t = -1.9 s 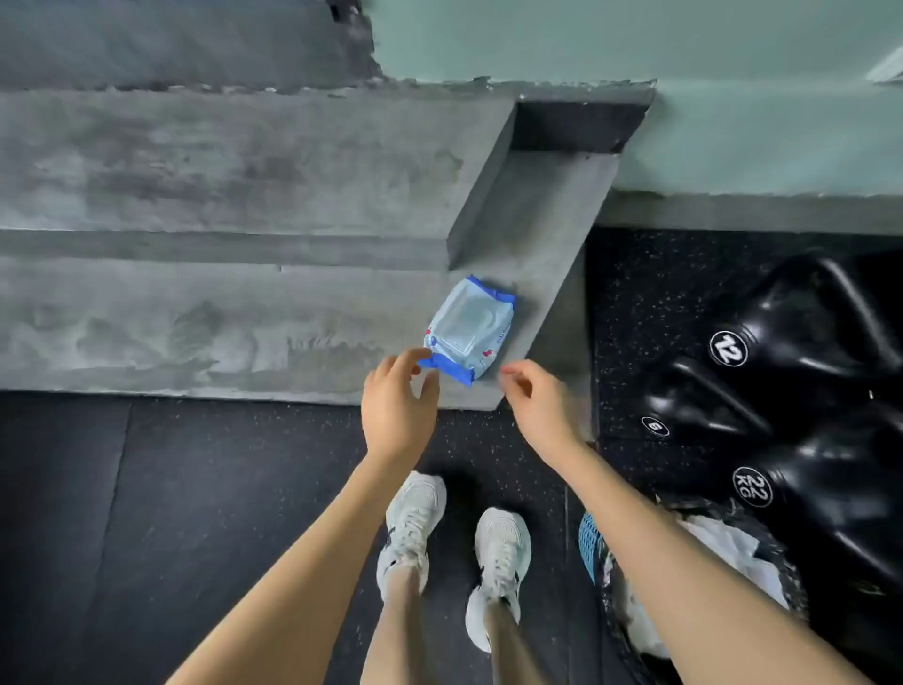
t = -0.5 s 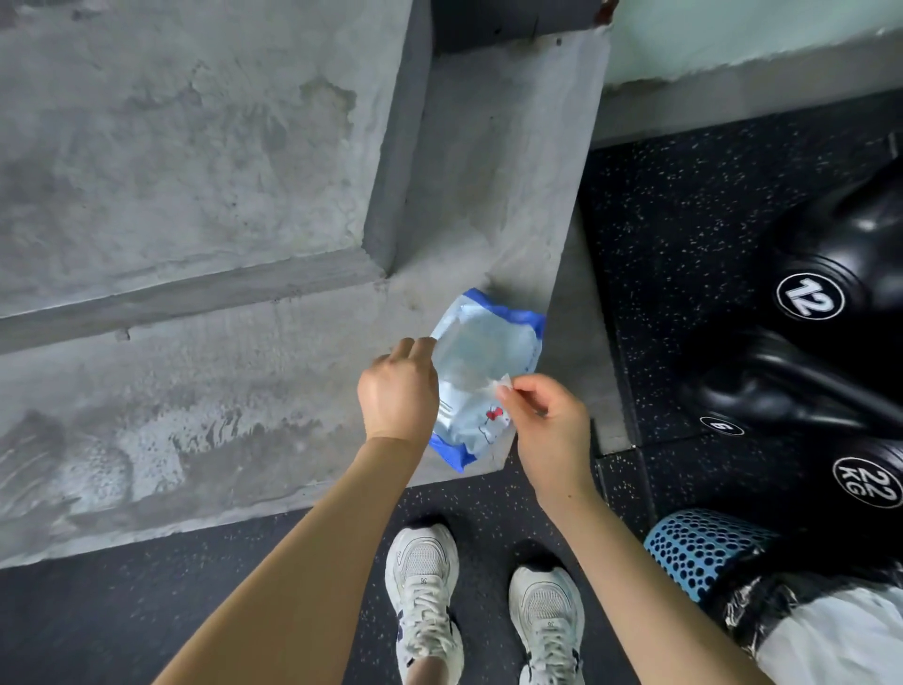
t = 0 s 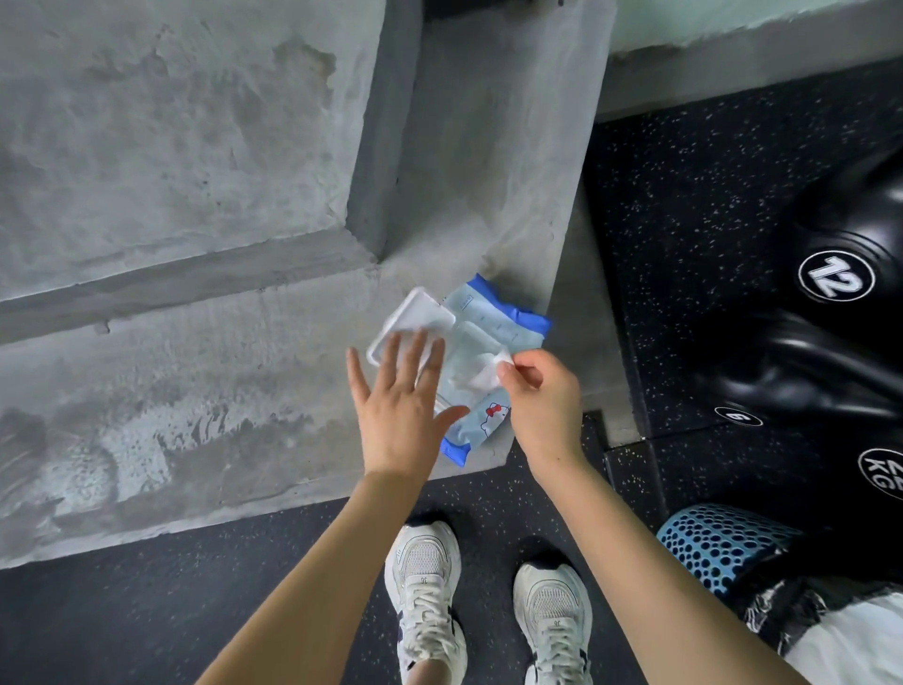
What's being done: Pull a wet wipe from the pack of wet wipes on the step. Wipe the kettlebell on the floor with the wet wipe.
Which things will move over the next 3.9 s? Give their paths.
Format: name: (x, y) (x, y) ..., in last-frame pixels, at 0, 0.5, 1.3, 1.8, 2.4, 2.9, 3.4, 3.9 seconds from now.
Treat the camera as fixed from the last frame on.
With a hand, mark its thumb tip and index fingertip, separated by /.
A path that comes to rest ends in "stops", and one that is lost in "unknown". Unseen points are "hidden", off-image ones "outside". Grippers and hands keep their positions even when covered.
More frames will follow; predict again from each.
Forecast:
white wet wipe: (488, 371) (493, 383) hidden hidden outside outside outside outside
left hand: (460, 409)/(431, 349) (473, 387)/(443, 324) outside unknown
right hand: (501, 360)/(500, 368) (511, 378)/(512, 386) unknown

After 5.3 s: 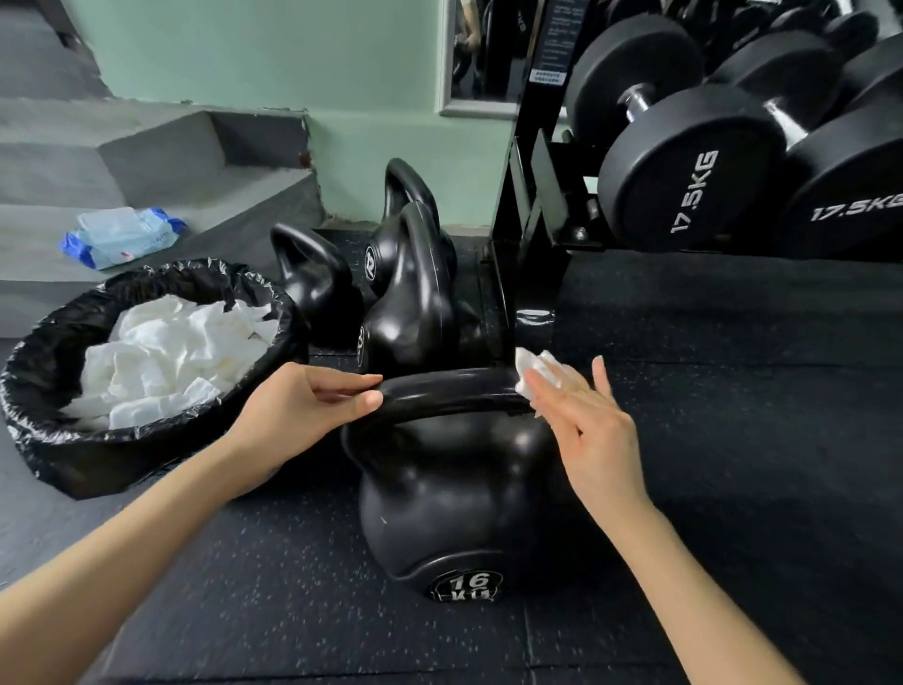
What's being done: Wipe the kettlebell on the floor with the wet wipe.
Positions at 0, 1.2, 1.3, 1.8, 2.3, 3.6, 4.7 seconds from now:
white wet wipe: (535, 373) (634, 424) (628, 406) (502, 371) (475, 367) (404, 384) (412, 372)
left hand: (399, 395)/(391, 379) (487, 404)/(493, 370) (490, 402)/(490, 370) (430, 404)/(425, 375) (406, 412)/(391, 389) (352, 458)/(354, 419) (285, 410)/(296, 378)
right hand: (531, 397)/(514, 362) (645, 424)/(634, 398) (647, 405)/(620, 380) (519, 376)/(486, 360) (480, 366)/(444, 366) (420, 400)/(385, 378) (402, 362)/(389, 377)

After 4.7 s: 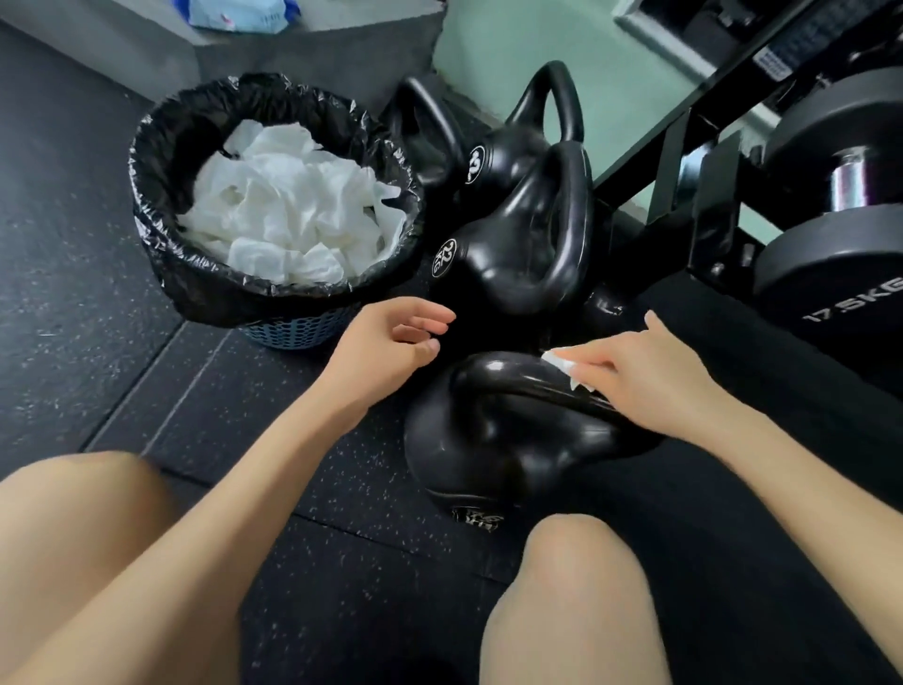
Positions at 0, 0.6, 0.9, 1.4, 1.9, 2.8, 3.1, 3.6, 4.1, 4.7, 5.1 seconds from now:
white wet wipe: (564, 367) (603, 387) (573, 393) (577, 385) (648, 481) (632, 407) (636, 412) (641, 405) (608, 386) (558, 371) (546, 367)
left hand: (433, 345)/(458, 323) (585, 369)/(573, 367) (575, 369)/(556, 362) (547, 388)/(540, 359) (555, 394)/(571, 377) (604, 409)/(623, 386) (585, 414)/(587, 374) (541, 396)/(539, 362) (543, 390)/(540, 353) (540, 395)/(504, 365) (520, 381)/(462, 375)
right hand: (563, 357)/(534, 356) (639, 343)/(630, 334) (578, 402)/(558, 372) (554, 363)/(596, 389) (638, 449)/(644, 492) (620, 417)/(651, 395) (622, 431)/(648, 390) (615, 385)/(634, 424) (595, 382)/(619, 413) (536, 363)/(580, 371) (536, 360)/(573, 378)

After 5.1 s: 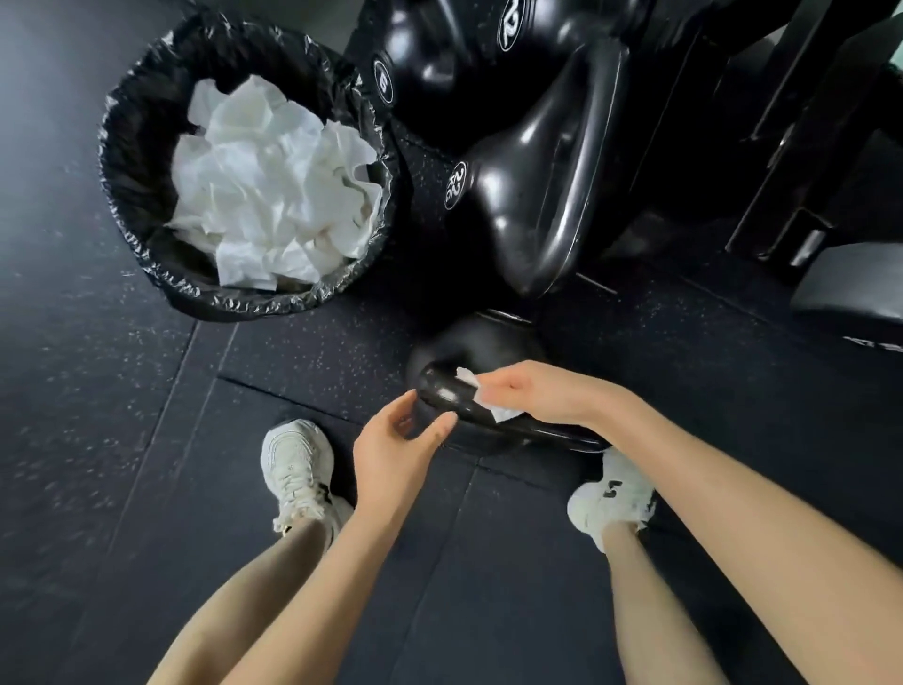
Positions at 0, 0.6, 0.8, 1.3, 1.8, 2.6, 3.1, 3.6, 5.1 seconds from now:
white wet wipe: (488, 397) (509, 403) (534, 410) (517, 420) (417, 392) (427, 391) (427, 400) (470, 412) (547, 441)
left hand: (455, 415)/(418, 387) (485, 397)/(441, 392) (487, 401)/(438, 393) (430, 442)/(415, 424) (392, 434)/(394, 414) (408, 392)/(412, 384) (386, 399)/(397, 401) (466, 394)/(483, 405) (577, 430)/(582, 437)
right hand: (479, 390)/(510, 411) (501, 407)/(519, 419) (527, 421)/(502, 413) (534, 441)/(517, 389) (436, 416)/(412, 384) (425, 395)/(402, 372) (401, 381)/(396, 376) (532, 380)/(503, 353) (611, 426)/(586, 403)

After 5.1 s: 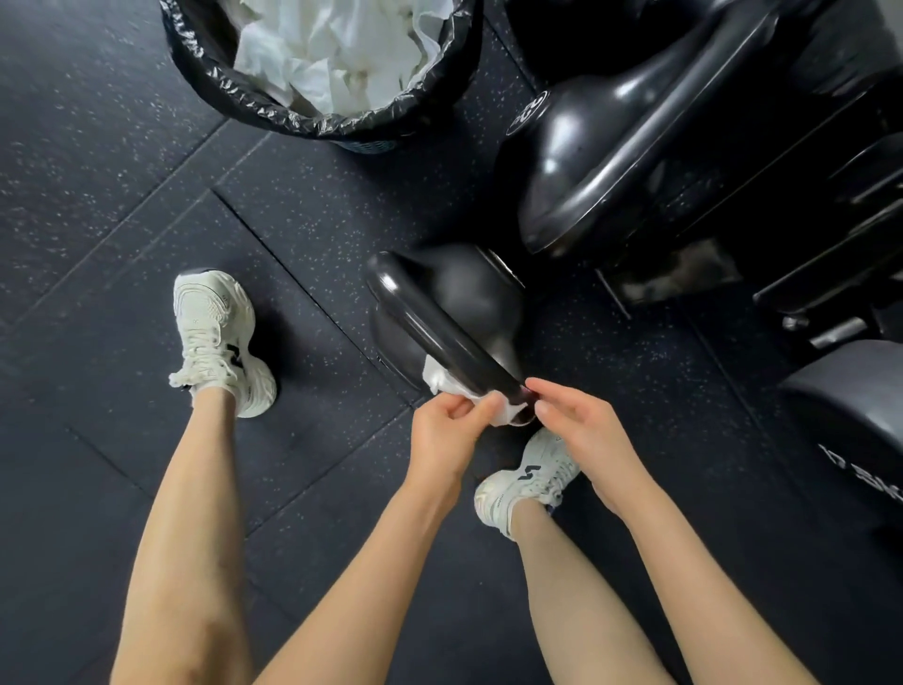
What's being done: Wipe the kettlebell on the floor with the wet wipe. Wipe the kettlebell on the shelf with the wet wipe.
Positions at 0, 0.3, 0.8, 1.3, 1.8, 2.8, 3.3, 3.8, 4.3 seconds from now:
white wet wipe: (466, 390) (392, 326) (400, 254) (421, 279) (473, 226) (744, 58) (692, 84) (710, 66) (747, 44)
left hand: (500, 394)/(501, 403) (413, 314)/(418, 342) (400, 245)/(369, 263) (422, 269)/(404, 266) (474, 232)/(485, 248) outside (681, 84)/(673, 85) (742, 28)/(708, 74) (742, 34)/(748, 7)
right hand: (536, 409)/(527, 378) (529, 408)/(522, 380) (493, 332)/(483, 312) (535, 346)/(516, 317) (539, 311)/(552, 272) (777, 88)/(794, 118) (707, 95)/(743, 90) (744, 47)/(710, 63) (776, 64)/(771, 61)

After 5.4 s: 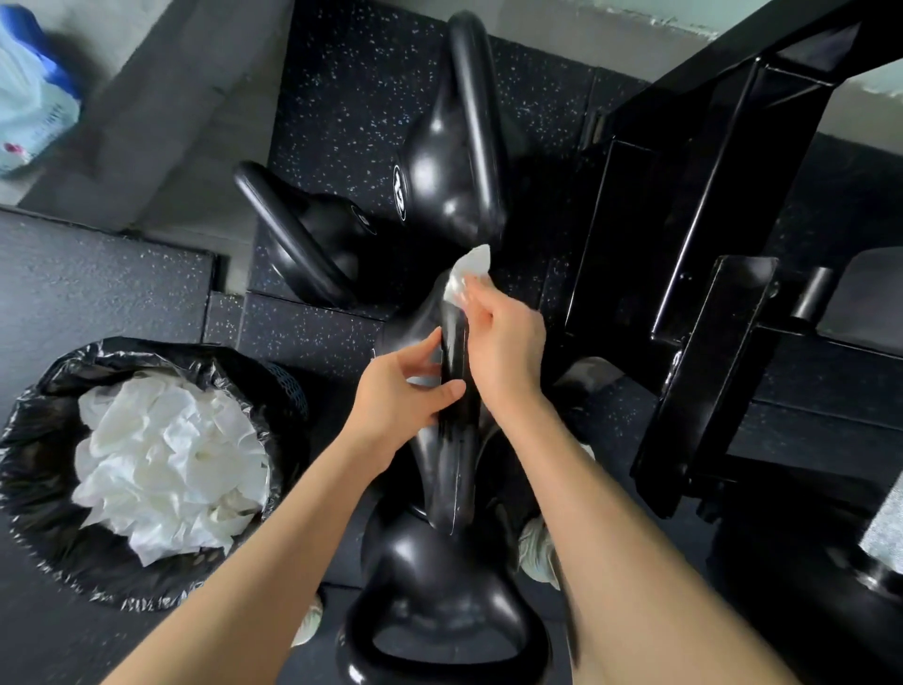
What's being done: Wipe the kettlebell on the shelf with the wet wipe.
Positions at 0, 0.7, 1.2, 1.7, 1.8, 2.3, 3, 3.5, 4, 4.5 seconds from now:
white wet wipe: (467, 275) (477, 361) (477, 347) (504, 337) (522, 391) (454, 419) (444, 475) (452, 479) (444, 459) (455, 457)
left hand: (465, 384)/(438, 325) (463, 384)/(440, 330) (460, 401)/(441, 333) (459, 397)/(447, 332) (457, 398)/(448, 332) (437, 391)/(447, 352) (441, 397)/(454, 402) (417, 426)/(439, 404) (385, 444)/(403, 437) (385, 434)/(403, 426)
right hand: (475, 300)/(458, 293) (474, 357)/(478, 363) (486, 390)/(476, 349) (512, 336)/(500, 319) (520, 393)/(506, 382) (468, 434)/(443, 405) (472, 489)/(441, 469) (481, 495)/(436, 479) (438, 498)/(435, 470) (425, 476)/(445, 468)

